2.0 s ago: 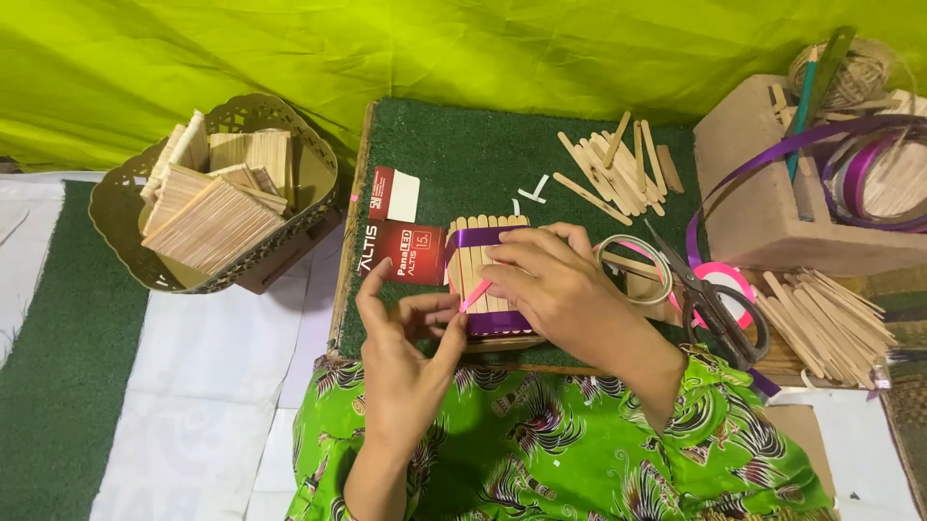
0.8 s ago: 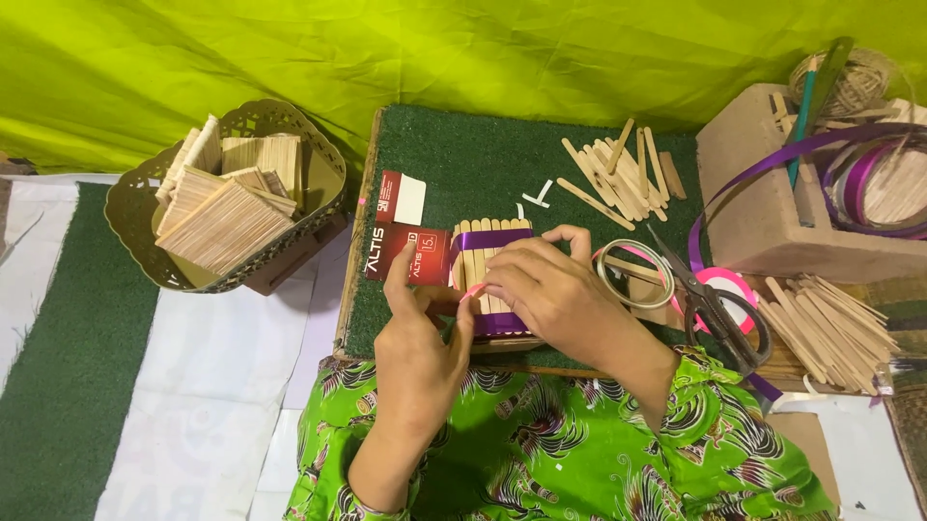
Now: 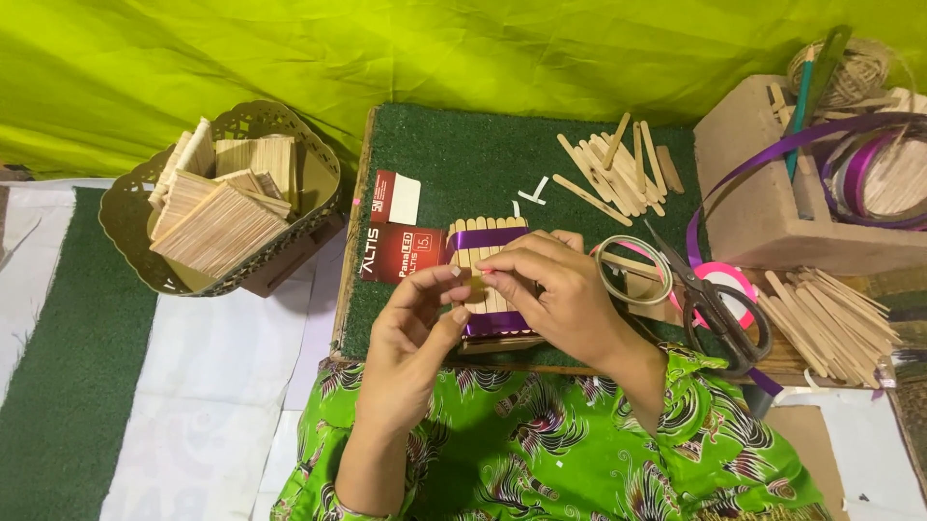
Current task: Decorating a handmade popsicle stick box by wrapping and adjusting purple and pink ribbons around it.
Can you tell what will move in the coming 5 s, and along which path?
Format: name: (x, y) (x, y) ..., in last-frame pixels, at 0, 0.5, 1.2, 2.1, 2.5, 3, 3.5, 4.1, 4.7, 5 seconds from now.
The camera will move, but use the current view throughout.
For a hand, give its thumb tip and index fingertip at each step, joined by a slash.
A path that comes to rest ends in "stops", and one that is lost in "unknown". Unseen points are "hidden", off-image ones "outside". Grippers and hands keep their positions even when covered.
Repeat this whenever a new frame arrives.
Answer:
short pink ribbon strip: (484, 272) (491, 264) (495, 258) (511, 259) (513, 257) (511, 257) (510, 257) (511, 259) stops
left hand: (463, 312)/(458, 274) (477, 288)/(462, 251) (490, 264)/(442, 209) (502, 268)/(488, 226) stops
right hand: (485, 279)/(481, 270) (489, 269)/(481, 243) (501, 273)/(493, 206) (500, 228)/(490, 231) (498, 229)/(487, 230) (500, 227)/(489, 229) (499, 229)/(491, 231) stops

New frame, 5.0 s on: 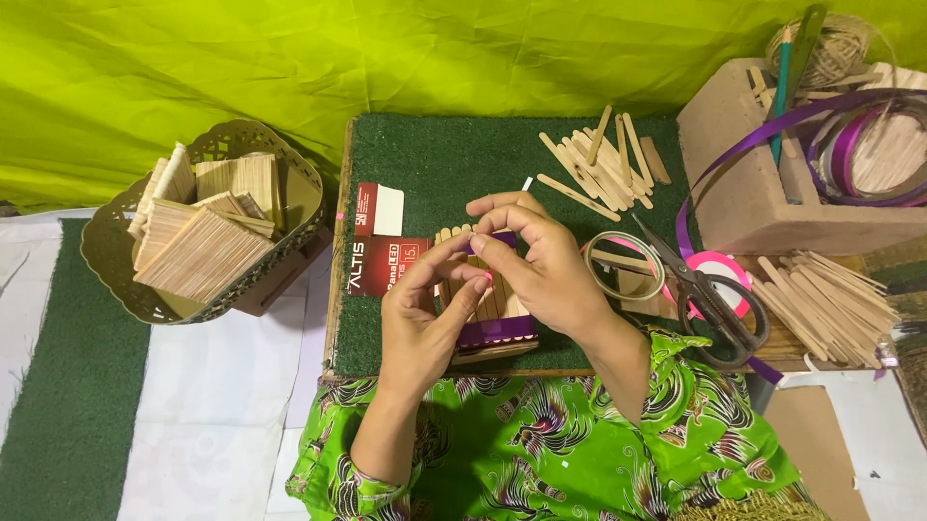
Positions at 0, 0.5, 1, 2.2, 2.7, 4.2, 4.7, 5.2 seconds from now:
left hand: (488, 283)/(467, 233) (479, 278)/(471, 240) (482, 276)/(482, 249) (477, 264)/(418, 230) (470, 268)/(417, 232) (471, 276)/(419, 243) stops
right hand: (475, 242)/(476, 243) (479, 247)/(480, 256) (491, 256)/(493, 267) (503, 272)/(496, 279) (493, 273)/(484, 281) (485, 271)/(480, 284) (481, 263)/(476, 281) (478, 265)/(474, 279)

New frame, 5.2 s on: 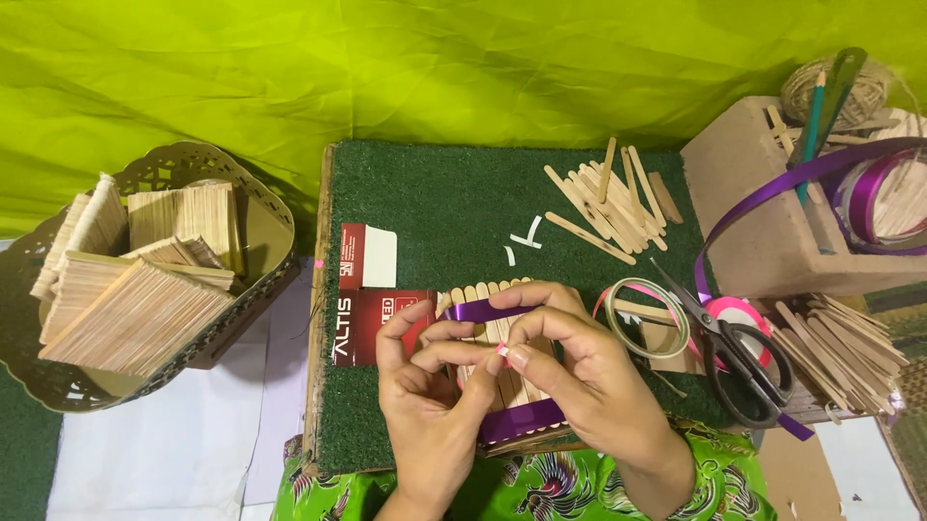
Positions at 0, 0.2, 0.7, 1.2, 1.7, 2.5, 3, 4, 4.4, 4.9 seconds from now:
left hand: (499, 355)/(436, 312) (498, 354)/(434, 308) (498, 357)/(449, 322) (497, 357)/(431, 313) (496, 360)/(435, 318) (498, 367)/(424, 323) (490, 365)/(408, 324) (484, 368)/(399, 338) (485, 366)/(407, 330) (491, 373)/(412, 338)
right hand: (515, 348)/(506, 361) (516, 347)/(504, 361) (515, 348)/(507, 357) (516, 348)/(507, 357) (514, 348)/(506, 358) (507, 356)/(506, 362) stops

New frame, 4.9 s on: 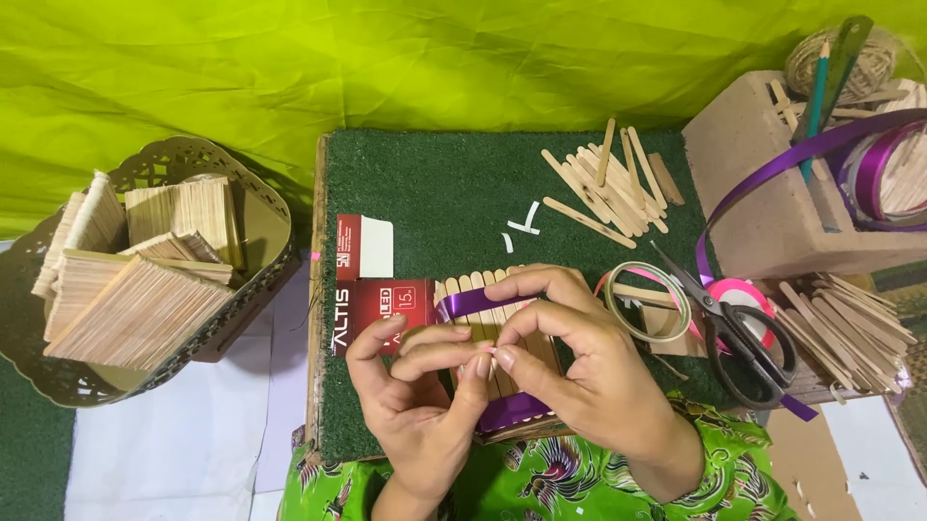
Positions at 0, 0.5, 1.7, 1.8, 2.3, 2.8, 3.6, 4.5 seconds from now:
short pink ribbon strip: (492, 349) (486, 353) (486, 350) (487, 350) (488, 351) (489, 352) (506, 340) (516, 326)
left hand: (486, 361)/(406, 328) (482, 361)/(401, 306) (491, 361)/(401, 320) (487, 358)/(401, 320) (484, 353)/(406, 301) (488, 356)/(407, 300) (493, 364)/(413, 305) (496, 364)/(417, 310)
right hand: (501, 348)/(502, 357) (496, 356)/(498, 356) (488, 366)/(495, 363) (489, 364)/(496, 364) (495, 358)/(502, 356) (498, 357)/(499, 357) (498, 363)/(501, 348) (502, 368)/(503, 357)

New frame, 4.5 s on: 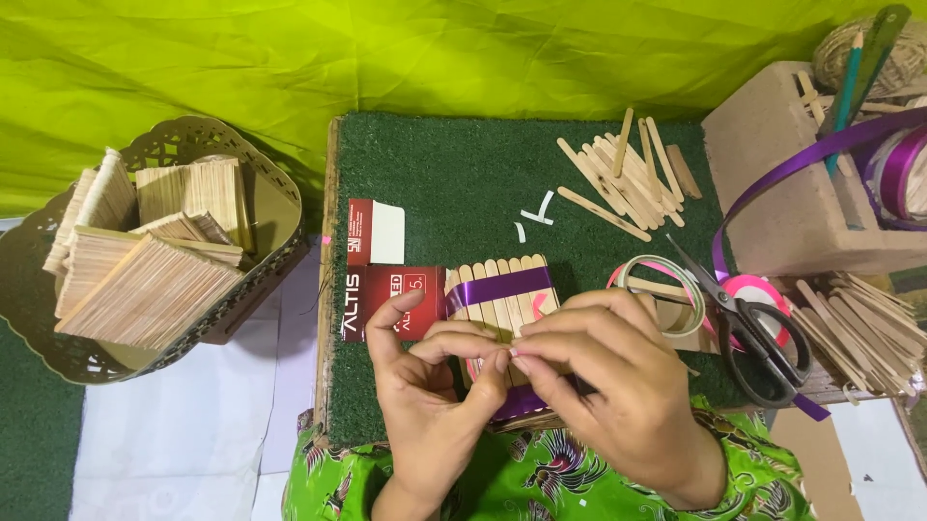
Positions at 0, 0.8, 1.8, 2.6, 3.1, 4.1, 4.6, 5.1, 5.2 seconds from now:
short pink ribbon strip: (533, 316) (517, 350) (538, 317) (525, 342) (528, 340) (539, 333) (547, 330) (536, 328) (537, 328)
left hand: (511, 353)/(431, 296) (519, 360)/(427, 300) (512, 354)/(431, 302) (516, 362)/(433, 297) (519, 365)/(438, 295) (509, 358)/(437, 300) (532, 371)/(506, 355) (535, 378)/(490, 336) (537, 378)/(465, 325)
right hand: (519, 357)/(519, 346) (520, 351)/(529, 354) (526, 360)/(531, 354) (529, 350)/(530, 356) (530, 365)/(536, 362) (546, 376)/(544, 366) (548, 375)/(539, 364) (551, 368)/(546, 365) (554, 371)/(548, 365)

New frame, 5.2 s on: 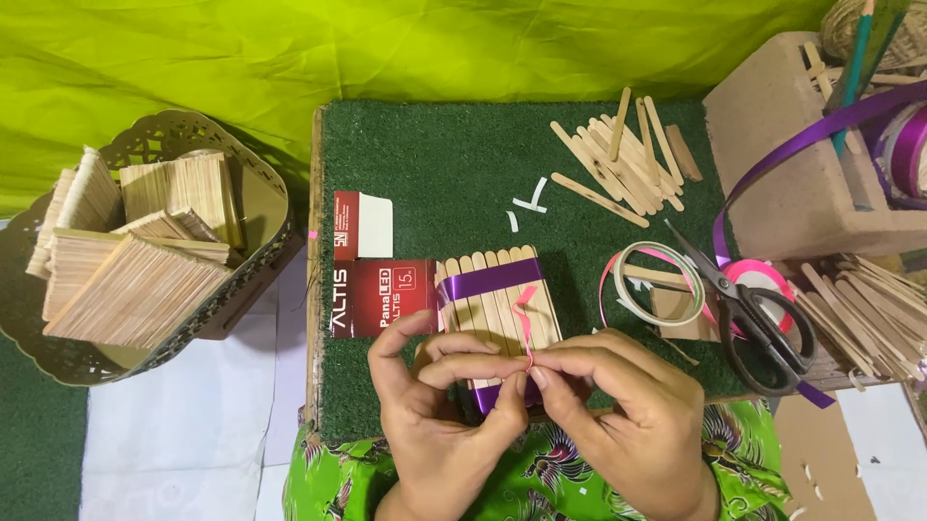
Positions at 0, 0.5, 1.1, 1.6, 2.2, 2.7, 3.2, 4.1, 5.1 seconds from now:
left hand: (526, 375)/(450, 323) (537, 378)/(438, 342) (535, 378)/(446, 366) (533, 376)/(443, 375) (517, 373)/(436, 349) (521, 376)/(434, 340) (511, 374)/(428, 347) (492, 366)/(424, 329) (486, 366)/(416, 340)
right hand: (541, 369)/(535, 362) (543, 369)/(538, 363) (542, 367)/(539, 362) (540, 370)/(543, 371) (530, 371)/(532, 378) (530, 372)/(529, 368) (525, 372)/(526, 377) (514, 370)/(515, 372) (513, 370)/(517, 377)

